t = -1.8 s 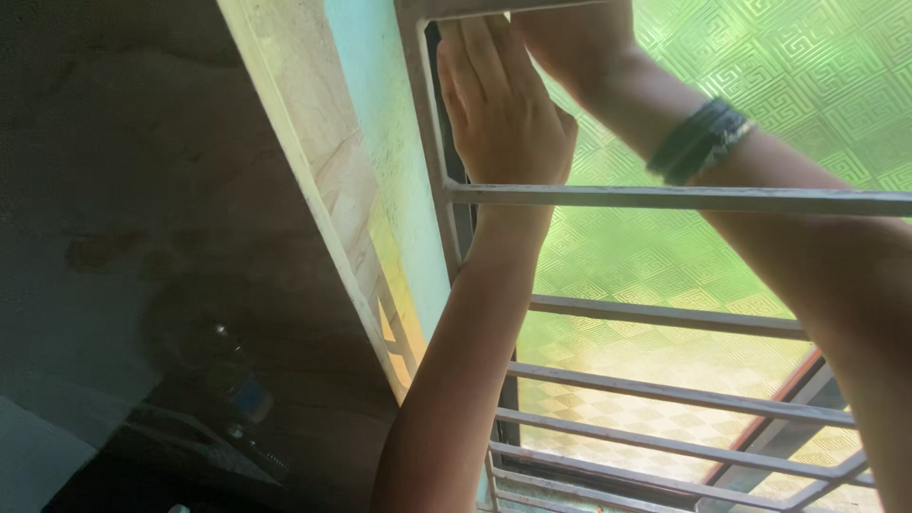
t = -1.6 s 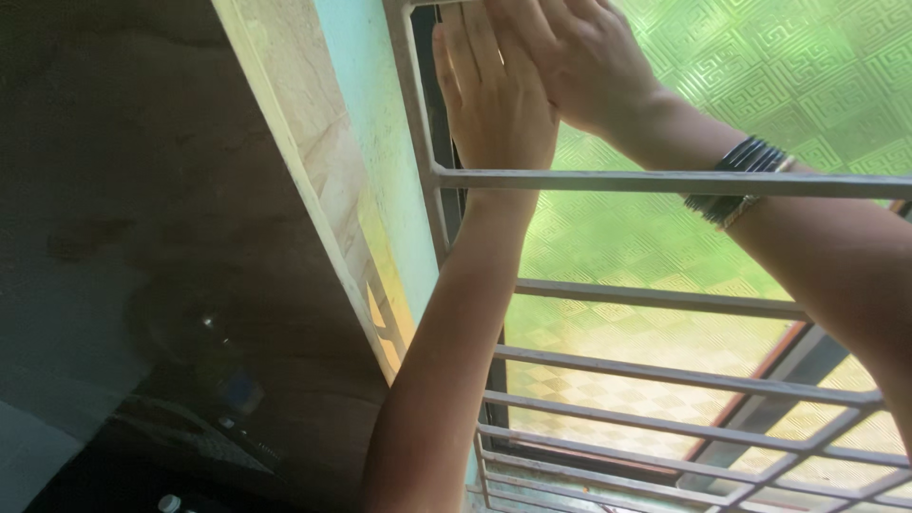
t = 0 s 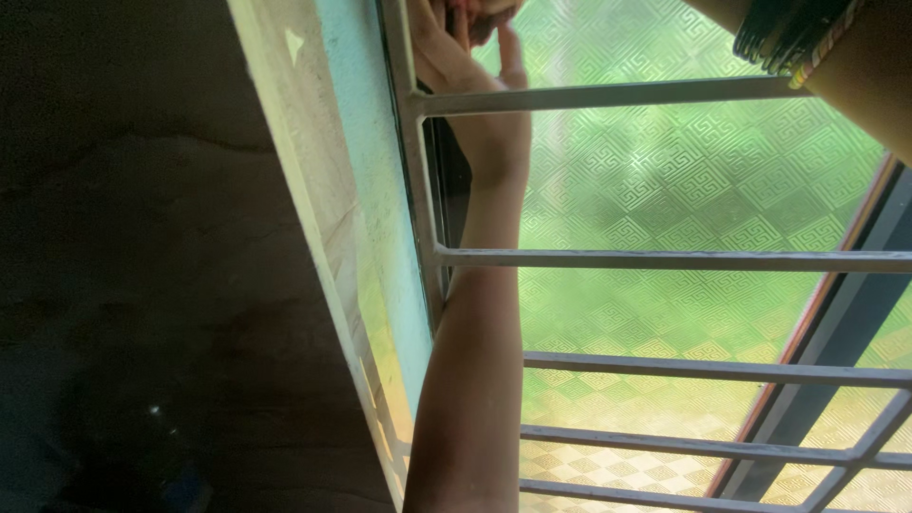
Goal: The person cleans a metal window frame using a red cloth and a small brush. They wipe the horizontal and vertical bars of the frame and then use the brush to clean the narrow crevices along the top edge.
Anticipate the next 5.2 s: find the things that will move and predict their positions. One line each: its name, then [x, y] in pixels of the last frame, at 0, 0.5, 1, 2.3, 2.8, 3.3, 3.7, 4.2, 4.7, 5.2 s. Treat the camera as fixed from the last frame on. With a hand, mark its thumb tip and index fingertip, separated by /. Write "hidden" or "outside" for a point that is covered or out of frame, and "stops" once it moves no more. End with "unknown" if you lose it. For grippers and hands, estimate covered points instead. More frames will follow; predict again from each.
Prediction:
red cloth: [470, 17] hidden hidden hidden [427, 147] [397, 225] [453, 217] [539, 204] [609, 145] [659, 187]
left hand: [504, 16]/outside [499, 53]/[447, 9] [480, 14]/outside [436, 134]/[423, 138] [413, 154]/[376, 130] [410, 253]/[368, 249] [459, 273]/[423, 296] [549, 188]/[505, 232] [659, 155]/[598, 90] [642, 220]/[635, 196]

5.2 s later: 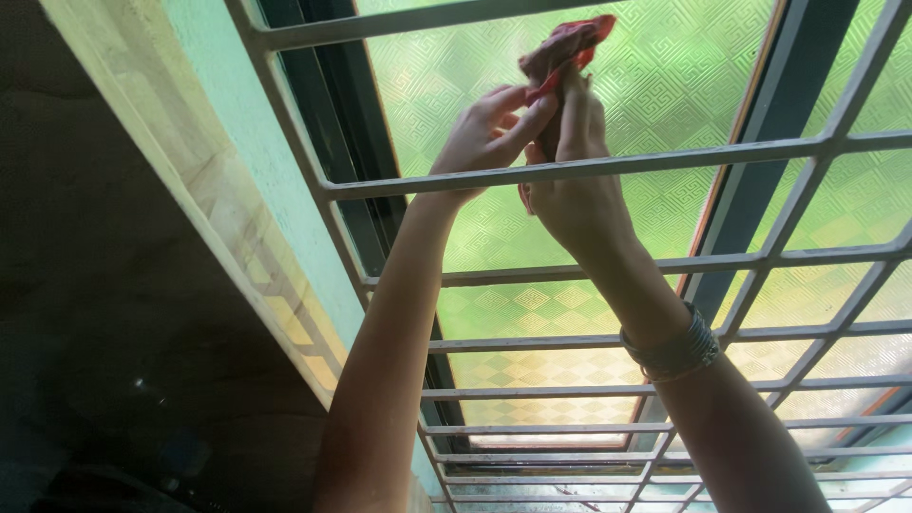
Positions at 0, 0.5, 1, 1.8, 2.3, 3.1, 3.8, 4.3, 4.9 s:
red cloth: [560, 68] [533, 90] [537, 113] [536, 129] [555, 86] [593, 114] [636, 45] outside outside
left hand: [552, 108]/[552, 81] [527, 68]/[493, 87] [526, 66]/[537, 78] [536, 78]/[476, 122] [530, 88]/[532, 59] [577, 231]/[555, 226] outside unknown
right hand: [524, 139]/[568, 57] [523, 147]/[569, 71] [521, 147]/[576, 60] [571, 135]/[577, 94] [540, 146]/[599, 73] [589, 126]/[641, 105] [577, 164]/[616, 108] [591, 106]/[567, 80] outside

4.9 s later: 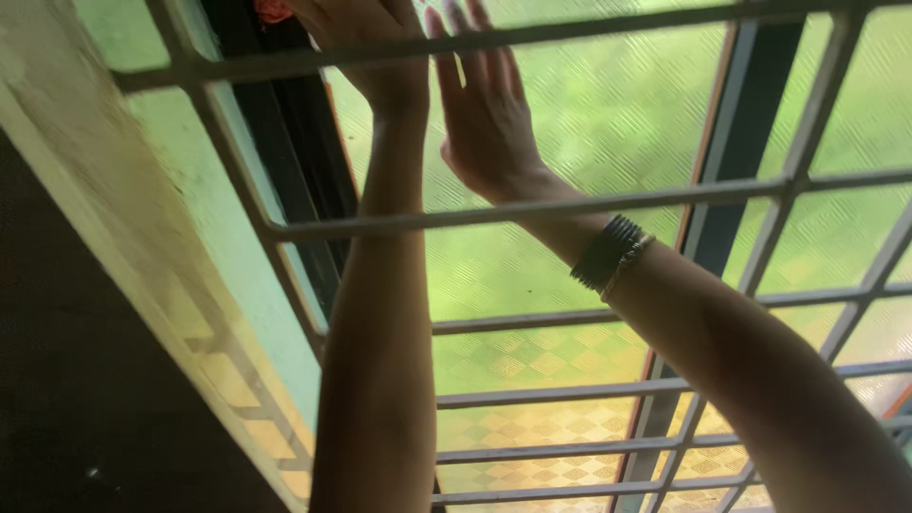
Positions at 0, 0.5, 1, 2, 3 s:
red cloth: [272, 10] [355, 58] [540, 77] hidden [837, 154]
left hand: outside [368, 30]/[282, 31] [514, 49]/[484, 23] [847, 83]/[857, 49] [840, 165]/[862, 127]
right hand: [463, 100]/[431, 18] [412, 89]/[395, 55] [576, 55]/[590, 18] [849, 92]/[840, 75] [853, 179]/[850, 152]

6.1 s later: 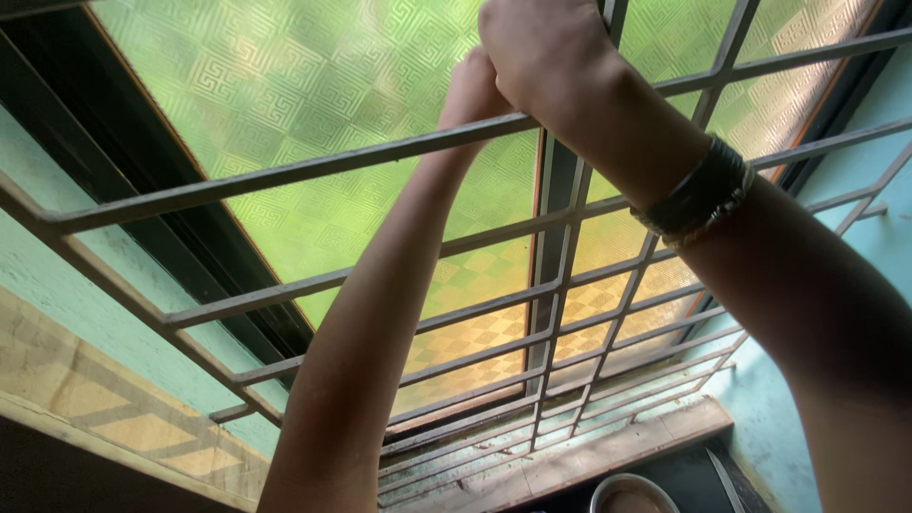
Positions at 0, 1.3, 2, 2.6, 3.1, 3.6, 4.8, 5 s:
red cloth: hidden [545, 73] [527, 144] [548, 151] [530, 217] [543, 217] [554, 269] [543, 273]
left hand: [539, 76]/[524, 68] [525, 110]/[530, 94] [527, 283]/[523, 300] [557, 363]/[551, 379] [543, 233]/[531, 207] [556, 247]/[538, 205] [545, 291]/[541, 277] [544, 292]/[539, 278]

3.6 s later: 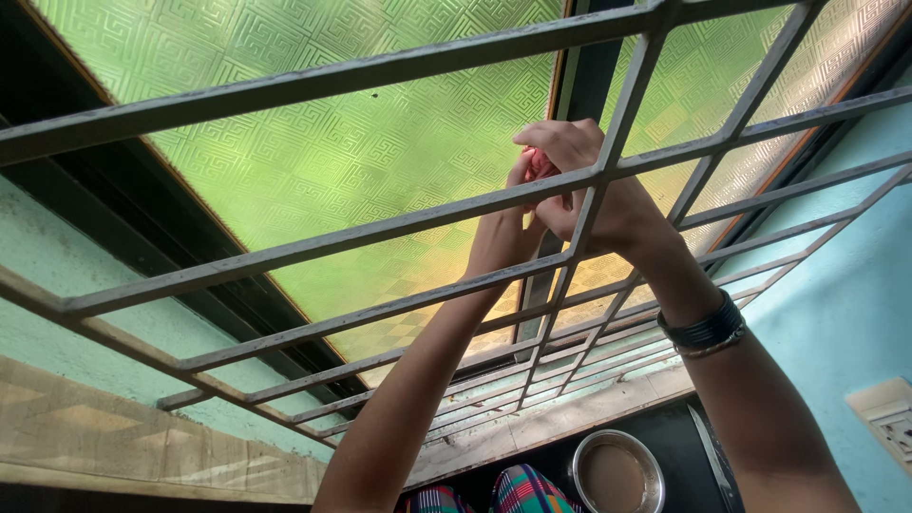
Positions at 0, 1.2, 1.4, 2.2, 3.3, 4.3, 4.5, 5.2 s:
red cloth: [536, 168] [545, 226] [532, 230] [540, 233] [544, 261] [554, 255] [551, 192] [553, 193]
left hand: [549, 202]/[531, 152] [534, 248]/[531, 232] [533, 249]/[528, 233] [536, 258]/[528, 251] [544, 276]/[528, 253] [545, 239]/[537, 251] [548, 211]/[521, 210] [567, 226]/[540, 219]
right hand: [546, 202]/[525, 140] [548, 206]/[555, 200] [545, 212]/[546, 203] [537, 214]/[553, 225] [565, 189]/[578, 197] [668, 238]/[662, 242] [644, 244]/[633, 247] [551, 205]/[556, 201]

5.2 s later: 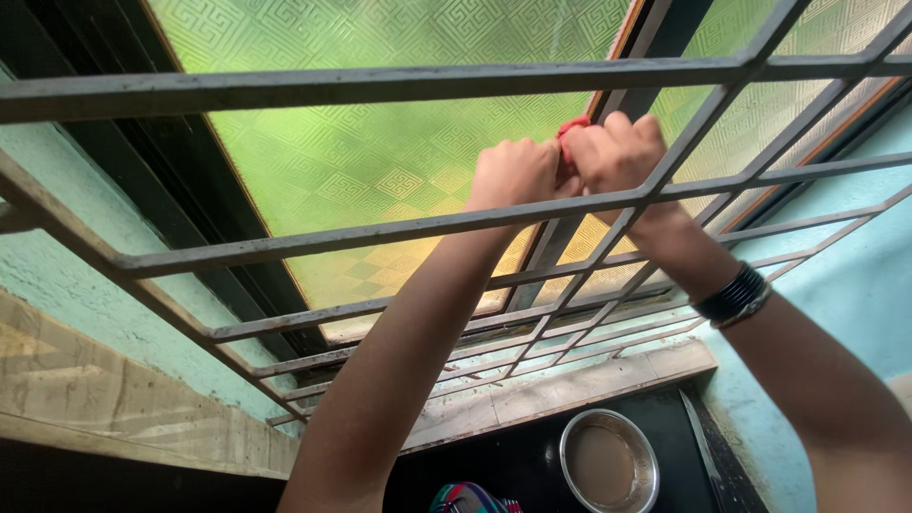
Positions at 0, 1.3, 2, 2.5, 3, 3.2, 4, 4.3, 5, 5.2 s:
red cloth: [571, 140] [564, 213] [565, 206] [574, 212] [552, 229] [553, 229] [553, 234] [558, 237] [539, 288] [533, 302]
left hand: [578, 182]/[547, 171] [557, 334]/[542, 343] [569, 235]/[549, 197] [564, 237]/[570, 200] [549, 257]/[557, 241] [550, 258]/[555, 245] [541, 273]/[552, 230] [555, 277]/[557, 218] [546, 281]/[558, 249] [551, 260]/[557, 250]
right hand: [569, 152]/[577, 147] [568, 211]/[581, 189] [568, 207]/[568, 190] [579, 188]/[588, 174] [624, 195]/[615, 191] [659, 278]/[654, 275] [540, 273]/[559, 232] [546, 273]/[549, 247] [540, 285]/[546, 283] [528, 287]/[537, 293]

